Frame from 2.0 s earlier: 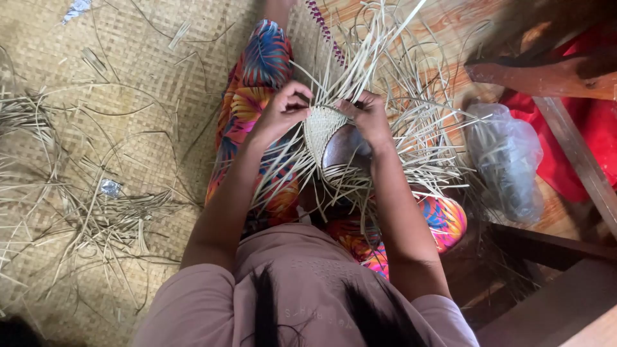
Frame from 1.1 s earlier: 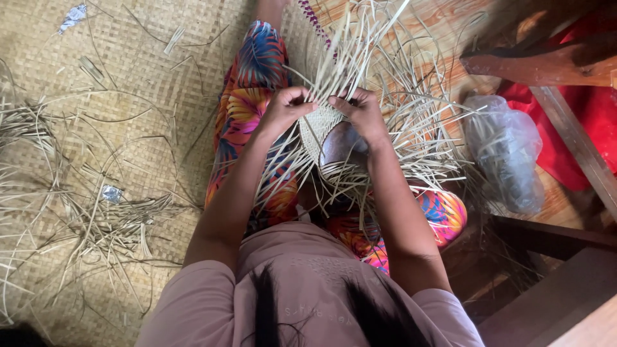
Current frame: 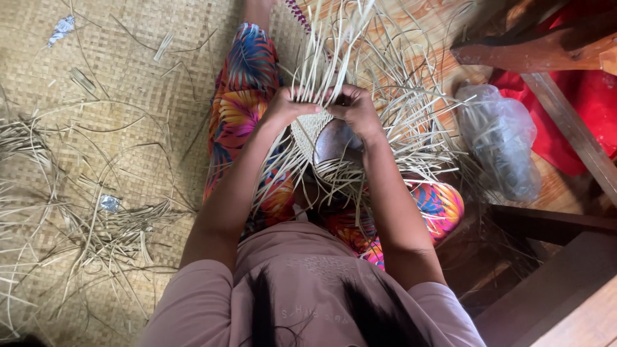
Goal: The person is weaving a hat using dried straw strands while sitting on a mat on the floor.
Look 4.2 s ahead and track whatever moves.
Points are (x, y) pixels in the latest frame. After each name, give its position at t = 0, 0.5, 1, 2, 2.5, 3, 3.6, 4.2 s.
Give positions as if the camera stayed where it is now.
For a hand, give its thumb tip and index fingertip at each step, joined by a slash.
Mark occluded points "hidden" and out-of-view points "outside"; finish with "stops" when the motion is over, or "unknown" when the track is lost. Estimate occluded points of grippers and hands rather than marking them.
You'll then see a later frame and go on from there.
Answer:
left hand: (319, 112)/(314, 101) (321, 109)/(314, 105) (321, 109)/(315, 104) (318, 110)/(312, 103) (319, 112)/(313, 106) (308, 121)/(307, 104) (315, 120)/(311, 104) (311, 116)/(310, 100)
right hand: (327, 113)/(329, 98) (332, 109)/(330, 91) (329, 105)/(332, 94) (331, 109)/(332, 103) (332, 103)/(334, 99) (330, 105)/(334, 94) (314, 108)/(321, 101) (313, 108)/(316, 103)

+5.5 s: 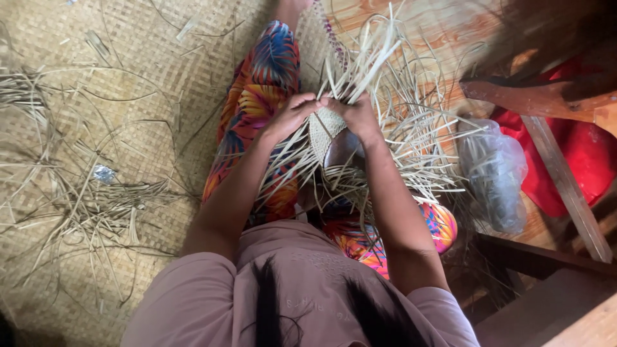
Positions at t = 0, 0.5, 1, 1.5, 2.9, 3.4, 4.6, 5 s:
partly woven straw hat on a round mold: (335, 137) (336, 133) (337, 134) (337, 137) (336, 135) (336, 136) (360, 174) (365, 182)
left hand: (322, 102)/(315, 112) (319, 122)/(314, 88) (315, 108)/(309, 84) (313, 111)/(302, 75) (317, 113)/(314, 106) (316, 112)/(310, 101) (345, 156)/(341, 153) (349, 167)/(349, 163)
right hand: (320, 105)/(327, 99) (327, 104)/(331, 98) (325, 106)/(329, 100) (321, 113)/(325, 107) (322, 110)/(324, 100) (323, 108)/(326, 101) (330, 185)/(327, 170) (353, 208)/(338, 191)

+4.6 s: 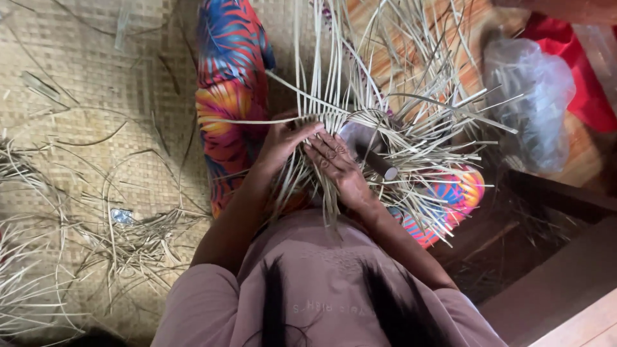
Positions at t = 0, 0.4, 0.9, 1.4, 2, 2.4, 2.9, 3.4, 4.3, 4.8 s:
partly woven straw hat on a round mold: (342, 144) (349, 152) (355, 153) (354, 153) (354, 152) (355, 152) (359, 156) (355, 152) (343, 147) (338, 148)
left hand: (321, 128)/(316, 125) (331, 135)/(331, 131) (339, 142)/(338, 134) (337, 145)/(334, 139) (338, 141)/(337, 138) (334, 140)/(332, 134) (343, 144)/(340, 140) (344, 141)/(340, 139) (333, 135)/(329, 138) (324, 141)/(325, 136)
right hand: (314, 162)/(304, 149) (337, 188)/(317, 173) (368, 163)/(358, 141) (372, 160)/(362, 138) (378, 158)/(350, 134) (370, 154)/(369, 144) (366, 136)/(365, 151) (355, 134)/(358, 148) (337, 122)/(350, 142) (326, 122)/(345, 141)

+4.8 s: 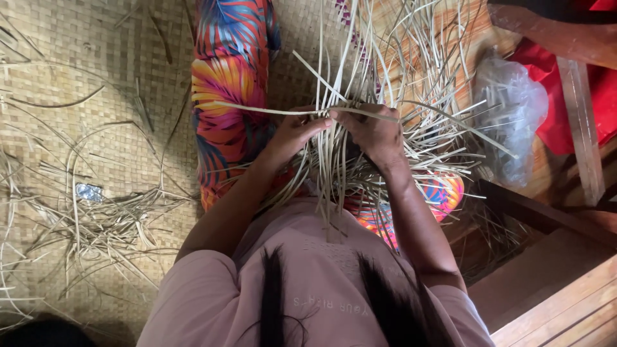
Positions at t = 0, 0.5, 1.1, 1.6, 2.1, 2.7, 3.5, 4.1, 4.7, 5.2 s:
partly woven straw hat on a round mold: (344, 134) (341, 133) (336, 129) (327, 130) stops
left hand: (330, 125)/(332, 121) (327, 128)/(330, 119) (318, 122)/(314, 132) (303, 112)/(302, 106) (299, 102)/(299, 107) (299, 108)/(300, 104) (301, 113)/(300, 104) (302, 107)/(299, 100) (297, 104)/(299, 96) (303, 100)/(303, 100)
right hand: (336, 106)/(352, 129) (331, 110)/(355, 132) (316, 111)/(339, 113) (306, 109)/(306, 97) (307, 114)/(304, 111) (305, 121)/(303, 114) (300, 114)/(306, 103) (304, 114)/(312, 97) (306, 111)/(310, 88) (303, 120)/(304, 101)

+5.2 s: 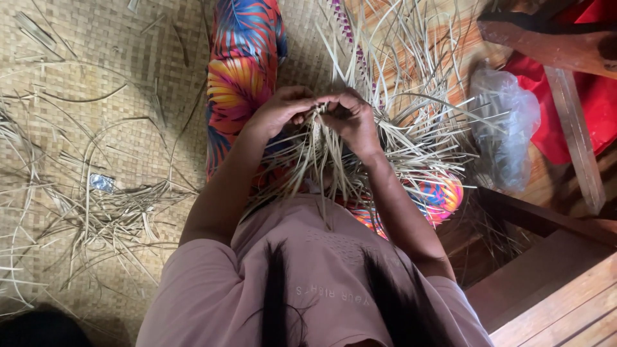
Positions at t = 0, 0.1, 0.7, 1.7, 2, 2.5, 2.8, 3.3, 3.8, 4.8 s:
left hand: (315, 103)/(315, 103) (315, 104)/(314, 103) (316, 109)/(315, 98) (306, 110)/(299, 100) (309, 117)/(310, 98) (281, 75)/(306, 71) (313, 110)/(311, 100) (308, 103)/(304, 108) (309, 108)/(308, 106) (312, 122)/(311, 104)
right hand: (316, 120)/(318, 101) (321, 117)/(318, 103) (317, 110)/(319, 99) (314, 119)/(313, 115) (312, 128)/(314, 119) (313, 127)/(308, 109) (312, 125)/(308, 101) (311, 124)/(313, 106) (312, 121)/(309, 100) (317, 127)/(314, 123)

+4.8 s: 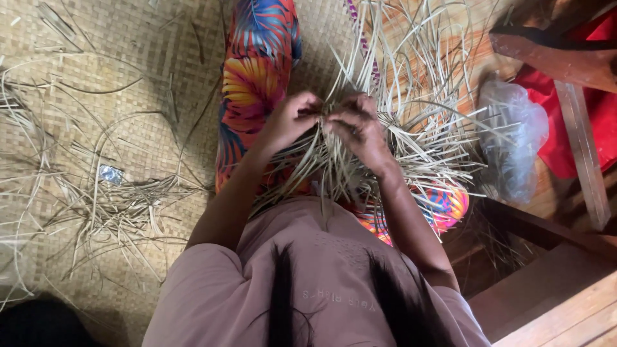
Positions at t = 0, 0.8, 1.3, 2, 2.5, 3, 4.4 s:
partly woven straw hat on a round mold: (346, 134) (348, 133) (352, 129) (356, 128) (356, 129) (359, 129) (363, 131)
left hand: (321, 120)/(320, 102) (323, 114)/(327, 102) (319, 104)/(320, 94) (321, 103)/(326, 101) (329, 110)/(328, 98) (334, 114)/(319, 89) (324, 112)/(327, 107)
right hand: (326, 125)/(323, 121) (324, 142)/(320, 135) (322, 148)/(318, 140) (326, 152)/(324, 141) (324, 161)/(322, 152) (341, 160)/(343, 143) (347, 168)/(338, 166)

